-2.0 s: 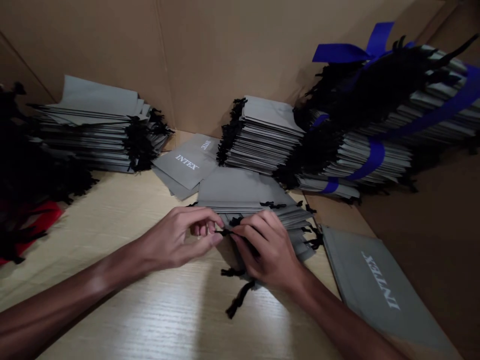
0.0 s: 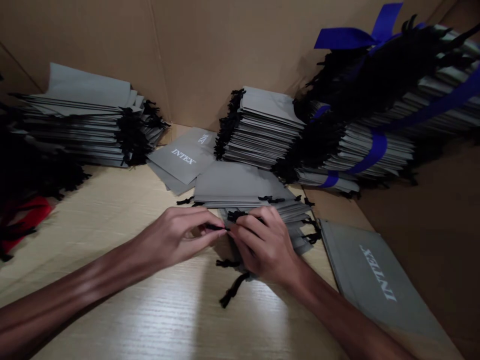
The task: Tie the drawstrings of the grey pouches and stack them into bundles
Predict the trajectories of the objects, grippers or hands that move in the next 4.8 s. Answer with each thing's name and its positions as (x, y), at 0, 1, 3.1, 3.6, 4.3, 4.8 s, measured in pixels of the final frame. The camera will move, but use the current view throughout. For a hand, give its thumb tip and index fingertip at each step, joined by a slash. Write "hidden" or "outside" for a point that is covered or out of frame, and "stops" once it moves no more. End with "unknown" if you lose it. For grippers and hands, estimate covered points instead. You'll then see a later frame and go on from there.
fanned pile of grey drawstring pouches: (247, 204) (250, 203) hidden (262, 203) (261, 202) (258, 208)
left hand: (218, 232)/(224, 229) (225, 220)/(198, 239) unknown
right hand: (235, 229)/(231, 237) (235, 228)/(228, 235) (373, 147)/(333, 168) (309, 168)/(305, 184) (304, 171)/(293, 185) (298, 183)/(287, 191)

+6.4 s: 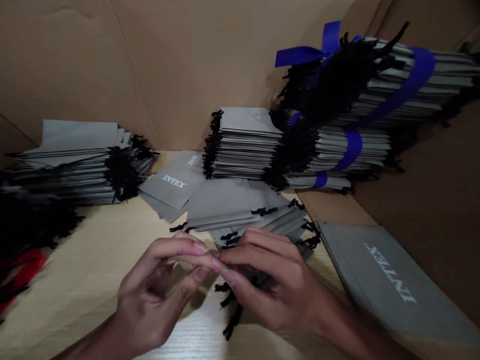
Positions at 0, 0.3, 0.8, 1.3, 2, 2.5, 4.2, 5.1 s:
left hand: (198, 265)/(199, 253) (201, 264)/(200, 254) (197, 242)/(194, 224) (193, 216)/(195, 210) (201, 218)/(203, 213) (206, 225)/(206, 218) unknown
right hand: (224, 272)/(214, 270) (229, 268)/(216, 268) (241, 231)/(229, 233) (267, 207)/(261, 207) (273, 210)/(263, 208) (292, 190)/(278, 187) (280, 188)/(283, 186) (269, 204)/(271, 201)

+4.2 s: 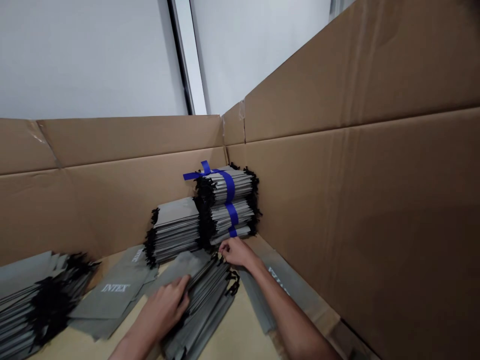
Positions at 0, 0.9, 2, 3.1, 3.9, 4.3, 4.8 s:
fanned pile of grey drawstring pouches: (191, 298) (188, 308) (190, 313) (189, 315) (187, 323) (185, 329) (188, 329)
right hand: (215, 255)/(218, 252) (211, 273)/(214, 269) (207, 250)/(211, 251) (215, 308)/(203, 298) (222, 306)/(209, 297) (222, 309)/(209, 303) (222, 311)/(208, 304)

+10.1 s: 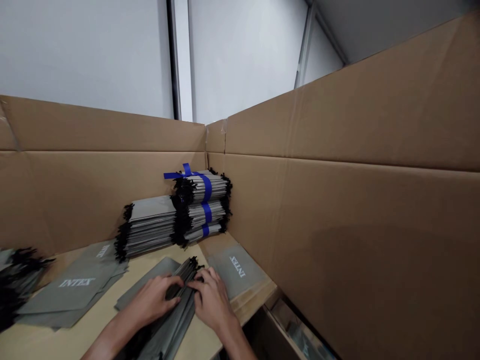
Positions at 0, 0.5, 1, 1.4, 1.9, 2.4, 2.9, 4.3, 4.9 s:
fanned pile of grey drawstring pouches: (163, 307) (173, 282) (173, 284) (159, 299) (152, 313) (150, 311) (151, 309) (145, 313) (150, 318)
right hand: (199, 294)/(184, 287) (192, 294)/(184, 282) (191, 294)/(184, 285) (199, 288)/(187, 289) (208, 279)/(195, 286) unknown

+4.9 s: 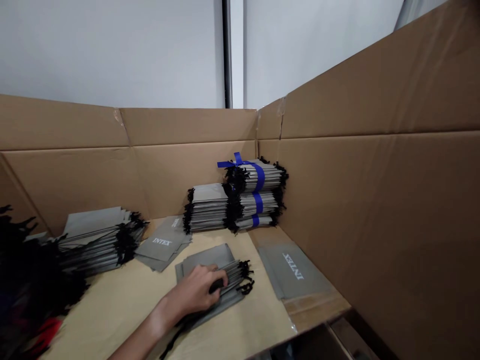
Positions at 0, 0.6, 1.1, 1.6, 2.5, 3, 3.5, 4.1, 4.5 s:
left hand: (213, 293)/(225, 289) (210, 285)/(224, 283) (220, 280)/(224, 277) (211, 280)/(225, 272) (201, 284)/(216, 280) (201, 283)/(215, 277) (204, 279)/(215, 277) (205, 283)/(215, 279) (199, 282)/(216, 268)

